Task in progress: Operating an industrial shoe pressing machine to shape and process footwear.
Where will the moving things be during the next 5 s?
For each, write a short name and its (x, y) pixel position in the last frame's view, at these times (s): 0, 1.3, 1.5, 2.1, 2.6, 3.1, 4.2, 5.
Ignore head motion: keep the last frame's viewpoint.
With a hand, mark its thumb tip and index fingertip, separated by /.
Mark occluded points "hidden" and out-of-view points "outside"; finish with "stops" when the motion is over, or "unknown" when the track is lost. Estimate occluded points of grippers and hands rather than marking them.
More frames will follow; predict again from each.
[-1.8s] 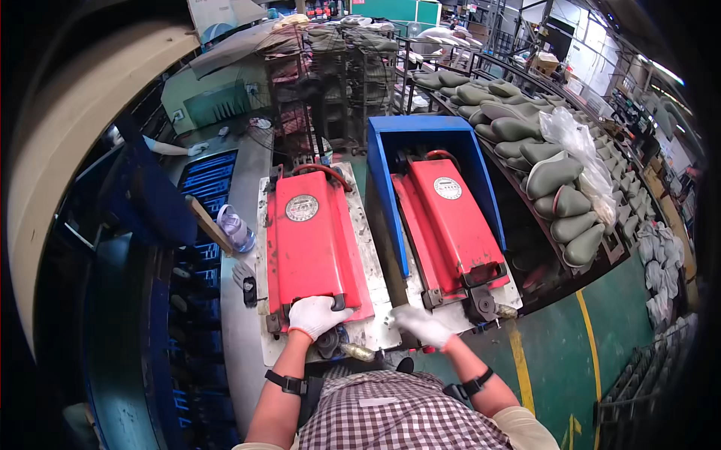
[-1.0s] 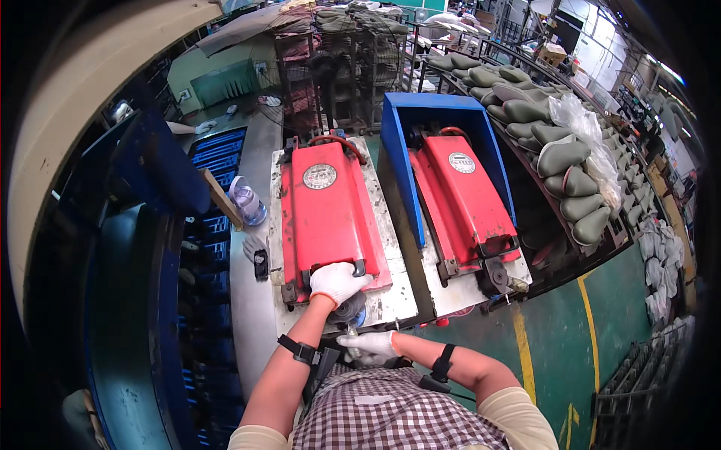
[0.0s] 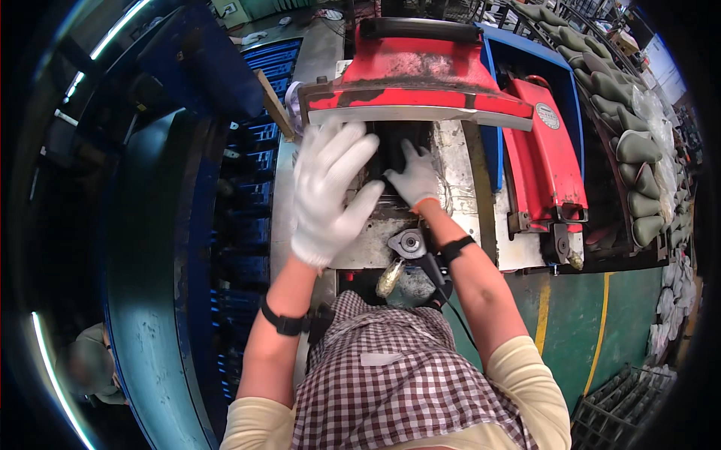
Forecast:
red press lid with grey badge: (415, 77) (415, 77) (415, 77) (415, 77) (415, 77) (415, 77) (386, 133) (385, 141)
tape-wrapped locking lever: (390, 278) (390, 278) (390, 278) (390, 278) (390, 278) (390, 278) (390, 278) (431, 262)
dark-soled shoe: (397, 152) (220, 297) (222, 305) (222, 305) hidden hidden hidden hidden
dark-soled shoe: hidden hidden hidden (231, 345) (253, 300) (385, 155) hidden hidden
left hand: (371, 183)/(369, 139) (216, 305)/(215, 310) (195, 331)/(187, 345) (227, 352)/(228, 342) (269, 338)/(266, 311) (292, 206)/(255, 171) (430, 195)/(419, 188) (414, 217)/(403, 209)
right hand: (393, 172)/(410, 139) (404, 225)/(403, 217) (403, 223)/(406, 219) (404, 225)/(406, 219) (363, 255)/(355, 232) (381, 178)/(393, 144) (425, 293)/(423, 288) (466, 258)/(455, 256)

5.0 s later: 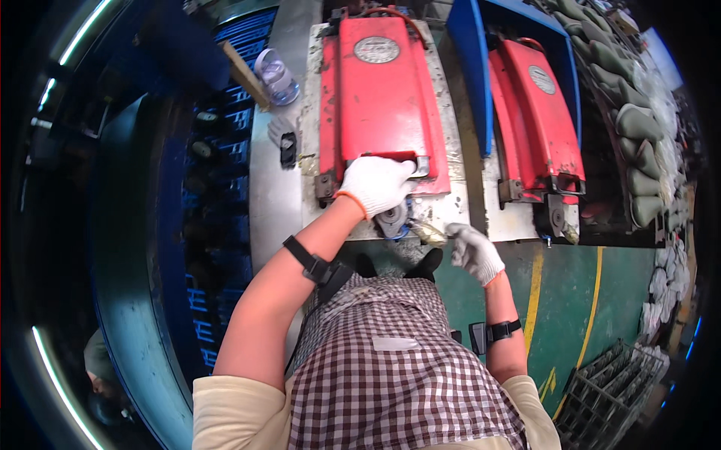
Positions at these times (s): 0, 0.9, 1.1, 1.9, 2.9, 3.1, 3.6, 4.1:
red press lid with grey badge: (381, 101) (369, 79) stops
tape-wrapped locking lever: (570, 234) (551, 230) (548, 232) (548, 234) (549, 235) stops
left hand: (412, 184)/(399, 176) (525, 202)/(540, 184) (531, 204)/(551, 188) (528, 196)/(551, 185) (532, 197)/(553, 187) stops
right hand: (464, 229)/(452, 227) (551, 210)/(547, 217) (548, 209)/(544, 216) (550, 209)/(544, 216) (551, 212)/(547, 219) stops

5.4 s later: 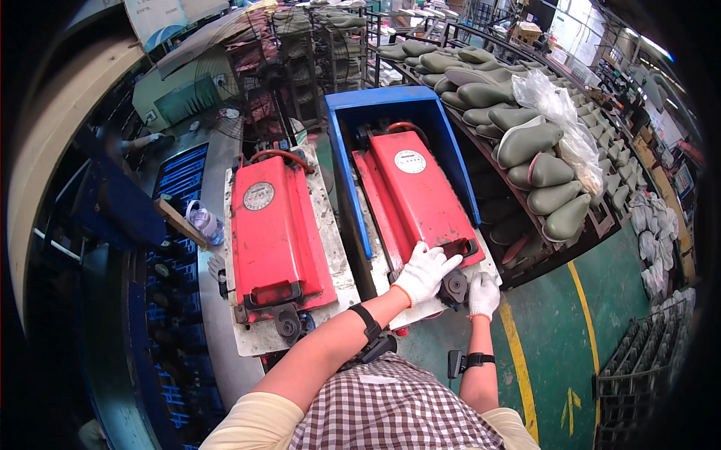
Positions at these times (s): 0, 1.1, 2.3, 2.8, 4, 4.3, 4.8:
red press lid with white badge: (416, 198) (467, 140) (337, 167) stops
tape-wrapped locking lever: (480, 297) hidden (406, 327) stops
dark-soled shoe: hidden (422, 206) (218, 376) (184, 391) hidden hidden hidden
dark-soled shoe: hidden hidden hidden hidden (200, 431) (219, 394) (319, 259)
left hand: (440, 274)/(457, 258) (461, 133)/(463, 94) (216, 386)/(218, 379) (184, 391)/(188, 395) (203, 443)/(204, 434) (228, 428)/(230, 404) (291, 311)/(289, 294)
right hand: (478, 273)/(478, 278) (414, 232)/(421, 205) (267, 346)/(253, 333) (307, 343)/(293, 334) (309, 338)/(292, 331) (295, 344)/(284, 335) (332, 295)/(343, 254)

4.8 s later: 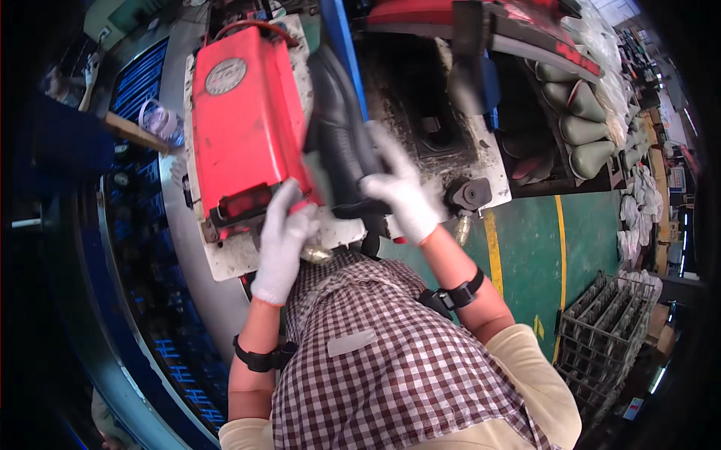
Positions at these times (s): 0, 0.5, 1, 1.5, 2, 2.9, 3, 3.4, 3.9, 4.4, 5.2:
red press lid with grey badge: (246, 126) (246, 126) (246, 126) (246, 126) (246, 126) (246, 126) (246, 126) (211, 133) stops
red press lid with white badge: (496, 28) (496, 28) (512, 30) (423, 60) (404, 83) stops
tape-wrapped locking lever: (462, 229) (462, 229) (462, 229) (462, 229) (442, 251) (482, 221) (482, 221) (480, 219) stops
dark-soled shoe: (340, 135) (420, 92) (420, 98) hidden hidden hidden hidden hidden hidden hidden hidden
left hand: (301, 213)/(291, 185) outside outside (465, 144)/(495, 113) (422, 193)/(445, 178) (253, 199)/(250, 178) (211, 215)/(205, 204) (239, 219)/(228, 221) (255, 225)/(236, 218) stops
right hand: (362, 187)/(372, 129) (412, 119)/(422, 87) (405, 125)/(421, 92) (481, 208)/(474, 208) (460, 236)/(439, 241) (466, 186)/(467, 185) stops

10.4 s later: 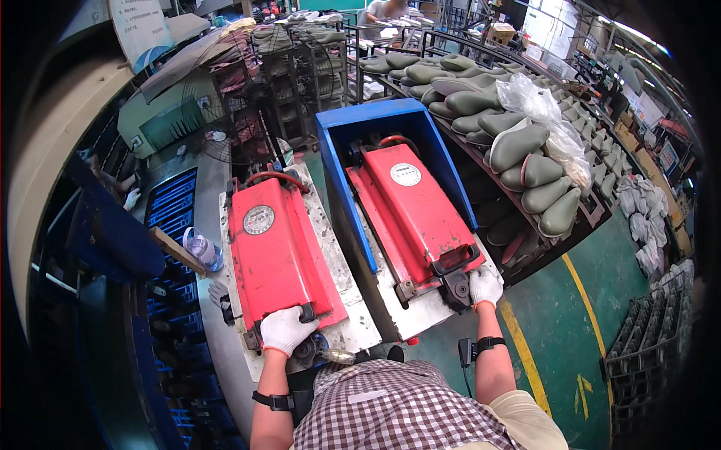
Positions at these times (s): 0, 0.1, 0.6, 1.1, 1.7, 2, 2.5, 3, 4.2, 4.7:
red press lid with grey badge: (278, 255) (278, 256) (279, 255) (273, 260) (257, 263) (255, 255) (229, 230) (229, 230) hidden hidden
tape-wrapped locking lever: (339, 357) (339, 357) (340, 352) (323, 375) (296, 381) stops
dark-soled shoe: hidden hidden hidden hidden hidden (284, 286) (270, 296) (215, 402) hidden hidden
dark-soled shoe: hidden hidden hidden hidden hidden hidden hidden hidden (200, 432) (220, 421)
left hand: (318, 324)/(301, 322) (318, 324)/(300, 323) (318, 320)/(302, 317) (324, 316)/(310, 315) (295, 304)/(290, 289) (231, 261)/(218, 233) (243, 368)/(243, 349) (201, 400)/(205, 397) (186, 433)/(193, 429) (228, 444)/(228, 426)
right hand: (475, 270)/(477, 272) (476, 269)/(477, 268) (339, 353)/(341, 339) (315, 362)/(321, 381) (312, 376)/(318, 382) (287, 307)/(296, 274) (292, 293)/(282, 298) (282, 343)/(271, 331) (316, 335)/(310, 328) (293, 348)/(287, 339)

